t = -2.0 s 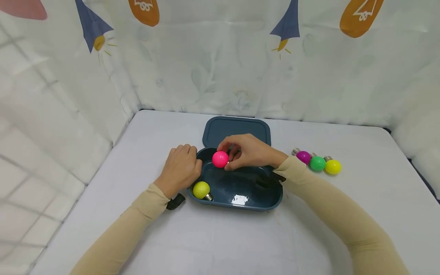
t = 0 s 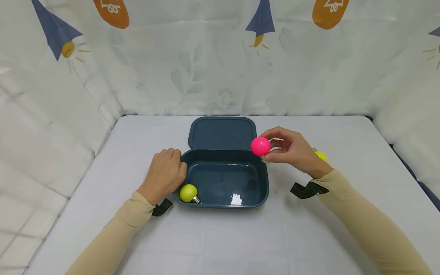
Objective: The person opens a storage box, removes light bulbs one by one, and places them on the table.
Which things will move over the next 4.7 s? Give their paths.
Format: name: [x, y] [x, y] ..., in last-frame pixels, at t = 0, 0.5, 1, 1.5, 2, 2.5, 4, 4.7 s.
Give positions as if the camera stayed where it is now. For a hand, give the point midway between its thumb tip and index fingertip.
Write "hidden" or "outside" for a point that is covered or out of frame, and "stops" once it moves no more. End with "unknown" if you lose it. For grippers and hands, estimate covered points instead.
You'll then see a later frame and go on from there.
pink light bulb: [261, 147] [284, 140] [307, 134] [320, 133] [325, 133] [328, 135] [321, 144] [319, 144]
right hand: [257, 149] [281, 142] [305, 134] [319, 134] [325, 136] [326, 137] [320, 145] [325, 138]

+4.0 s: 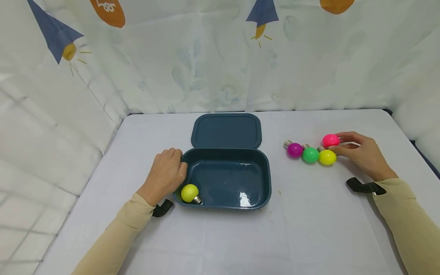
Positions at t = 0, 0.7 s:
right hand: [330, 143] [335, 136]

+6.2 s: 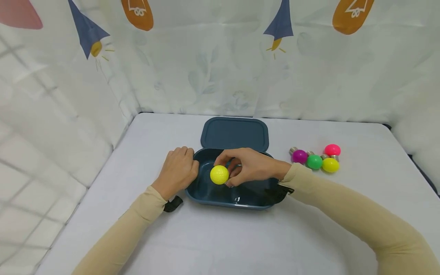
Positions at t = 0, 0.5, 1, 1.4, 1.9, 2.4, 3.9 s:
yellow light bulb: [219, 175] [235, 169] [261, 160] [284, 151] [310, 144] [335, 141] [349, 159]
right hand: [214, 178] [230, 172] [257, 162] [280, 154] [307, 146] [334, 144] [346, 161]

